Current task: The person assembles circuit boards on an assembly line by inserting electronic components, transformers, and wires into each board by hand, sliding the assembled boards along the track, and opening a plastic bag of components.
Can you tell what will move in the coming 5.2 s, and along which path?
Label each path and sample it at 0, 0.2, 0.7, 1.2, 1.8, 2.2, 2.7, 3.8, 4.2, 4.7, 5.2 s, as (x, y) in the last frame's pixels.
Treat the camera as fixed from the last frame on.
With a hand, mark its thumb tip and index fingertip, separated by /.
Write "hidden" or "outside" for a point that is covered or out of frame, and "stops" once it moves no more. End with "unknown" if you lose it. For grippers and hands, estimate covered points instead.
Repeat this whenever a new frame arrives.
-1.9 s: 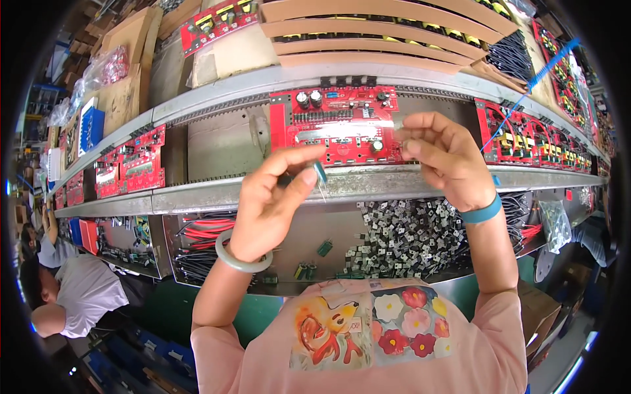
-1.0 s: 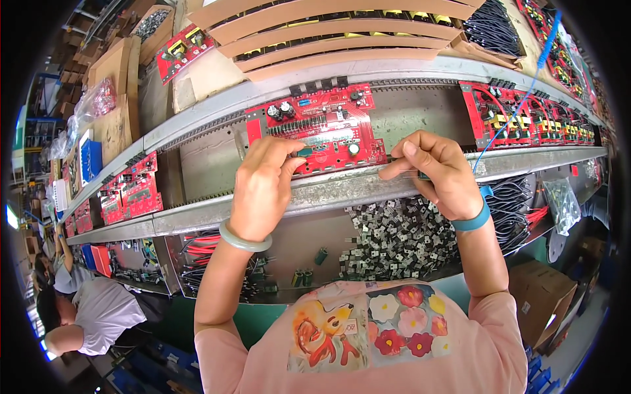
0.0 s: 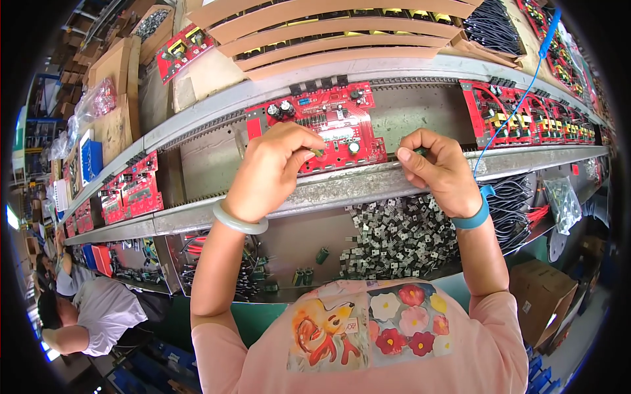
green capacitor: (421, 152) (411, 151) (399, 157) (321, 160) hidden hidden hidden hidden hidden hidden (288, 162)
green capacitor: hidden hidden hidden hidden (213, 205) (235, 204) (241, 155) (253, 145) stops
left hand: (307, 154)/(317, 146) (307, 156)/(318, 150) (308, 172)/(324, 161) (239, 176)/(243, 158) (234, 194)/(232, 177) (252, 200)/(246, 187) (253, 162)/(250, 146) (265, 153)/(262, 140) (264, 150)/(259, 139) (264, 152)/(266, 141) (212, 102)/(215, 88)
right hand: (396, 153)/(399, 158) (395, 154)/(394, 150) (391, 169)/(388, 155) (332, 165)/(324, 149) (303, 150)/(309, 142) (291, 155)/(306, 151) (291, 169)/(298, 157) (288, 171)/(299, 161) (288, 171)/(295, 161) (284, 171)/(293, 156) outside

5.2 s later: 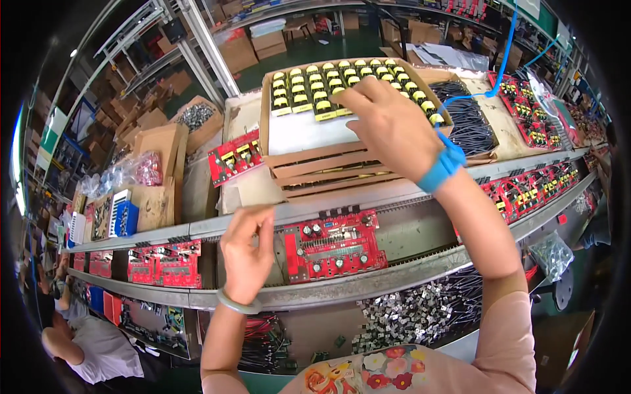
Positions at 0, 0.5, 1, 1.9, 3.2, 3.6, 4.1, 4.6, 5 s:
yellow and black transformer: (282, 106) (281, 101) (261, 162) (320, 253) (317, 253) (320, 253) stops
yellow and black transformer: (324, 110) (324, 101) (326, 67) (380, 227) (348, 244) (345, 249) (340, 249) stops
left hand: (271, 218)/(275, 209) (281, 112)/(286, 91) (254, 168)/(256, 146) (307, 263)/(318, 244) stops
right hand: (358, 124)/(341, 105) (340, 118)/(319, 113) (351, 81)/(329, 67) (387, 233)/(376, 219) (363, 249)/(347, 236) (358, 249)/(344, 240) stops

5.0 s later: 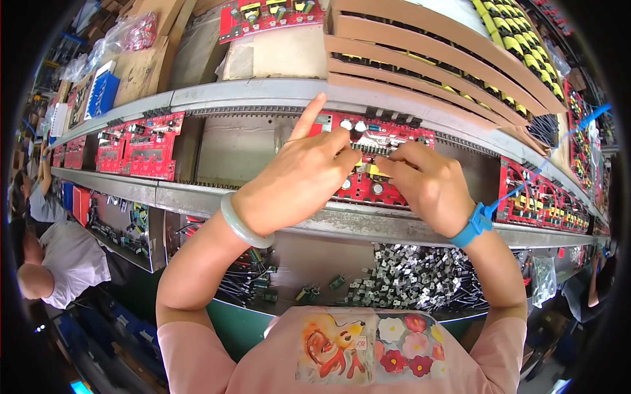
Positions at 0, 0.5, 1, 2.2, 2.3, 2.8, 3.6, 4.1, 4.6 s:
yellow and black transformer: hidden hidden (433, 172) (411, 173) (407, 173) hidden hidden (410, 177) (410, 177)
black wire: hidden hidden hidden hidden hidden hidden hidden (211, 261) (192, 201)
left hand: (332, 170)/(352, 157) (331, 168)/(352, 156) (330, 169)/(350, 157) (308, 165)/(329, 131) (297, 170)/(304, 131) (314, 184)/(314, 151) (217, 249)/(220, 240) (208, 259)/(211, 252) (180, 202)/(190, 183)
right hand: (400, 179)/(386, 162) (402, 176)/(389, 154) (428, 181)/(423, 154) (426, 181)/(411, 152) (409, 177)/(391, 146) (370, 175)/(348, 149) (368, 168)/(349, 147) (412, 200)/(400, 162) (500, 276)/(508, 256)

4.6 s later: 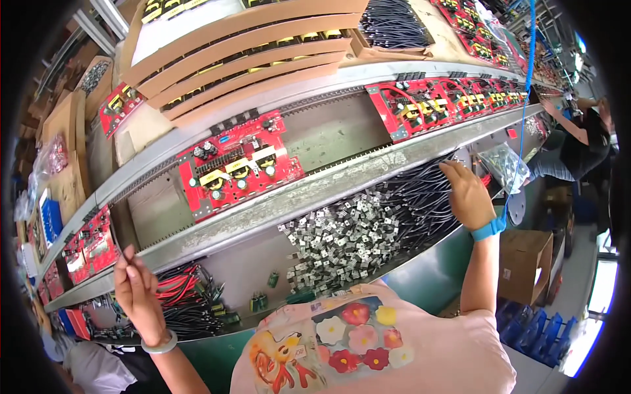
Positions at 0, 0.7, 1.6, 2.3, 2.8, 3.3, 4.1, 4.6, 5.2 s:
black wire: (131, 258) (186, 187) (195, 181) (172, 196) (172, 196) (172, 196) (172, 196) (189, 199) (205, 175)
black wire: hidden (452, 172) (285, 145) (217, 153) (210, 158) (212, 155) (211, 156) (208, 151) (202, 155)
left hand: (128, 264)/(130, 248) (214, 195)/(205, 195) (217, 182)/(207, 180) (188, 166)/(199, 143) (181, 155)/(189, 154) (191, 160)/(199, 148) (191, 157)/(196, 146) (173, 223)/(176, 198) (183, 169)/(189, 155)
right hand: (451, 191)/(445, 169) (458, 193)/(454, 187) (294, 149)/(290, 140) (238, 164)/(231, 150) (238, 165)/(235, 155) (240, 163)/(235, 152) (238, 163)/(218, 148) (241, 163)/(212, 149) (236, 167)/(216, 152)

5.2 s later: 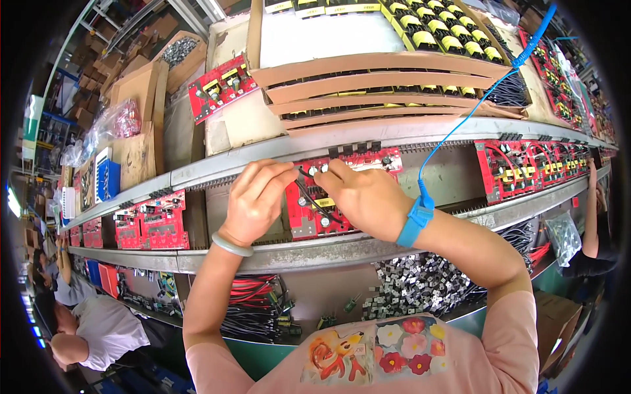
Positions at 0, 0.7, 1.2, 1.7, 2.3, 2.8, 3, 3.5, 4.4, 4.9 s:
red circuit board: (344, 193) (344, 193) (344, 193) (347, 191) (447, 179) stops
black wire: (310, 200) (303, 196) (307, 198) (414, 174) stops
red circuit board: (165, 222) (165, 222) (165, 222) (165, 222) (165, 222) (165, 222) (160, 221) (175, 220) (203, 211) (267, 202)
left hand: (280, 183)/(293, 173) (285, 184)/(289, 177) (287, 179)/(294, 173) (274, 222)/(286, 204) (371, 204)/(376, 195) (258, 202)/(255, 190) (187, 216)/(183, 212) (210, 213)/(208, 206) (173, 223)/(172, 226) (225, 220)/(222, 222)
right hand: (340, 196)/(322, 176) (331, 209)/(332, 195) (340, 214)/(325, 191) (378, 233)/(376, 221) (384, 208)/(386, 201) (400, 205)/(403, 207) (402, 203)/(405, 206) (401, 204)/(407, 203) (397, 213)/(403, 213) (392, 271)/(388, 265)

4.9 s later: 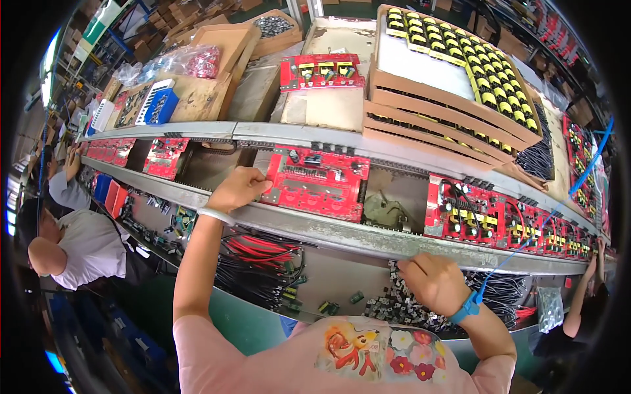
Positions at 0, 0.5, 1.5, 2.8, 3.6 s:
red circuit board: (315, 183) (371, 194) (374, 194) stops
black capacitor: (313, 160) (373, 172) (381, 167) (372, 167) (372, 167)
left hand: (268, 185)/(263, 187) (326, 196)/(316, 197) (337, 201)/(325, 202) (332, 200)/(322, 198) (332, 309)/(343, 298)
right hand: (405, 276)/(405, 268) (387, 185)/(385, 176) (385, 170)/(381, 159) (393, 178)/(395, 149) (556, 312)/(547, 320)

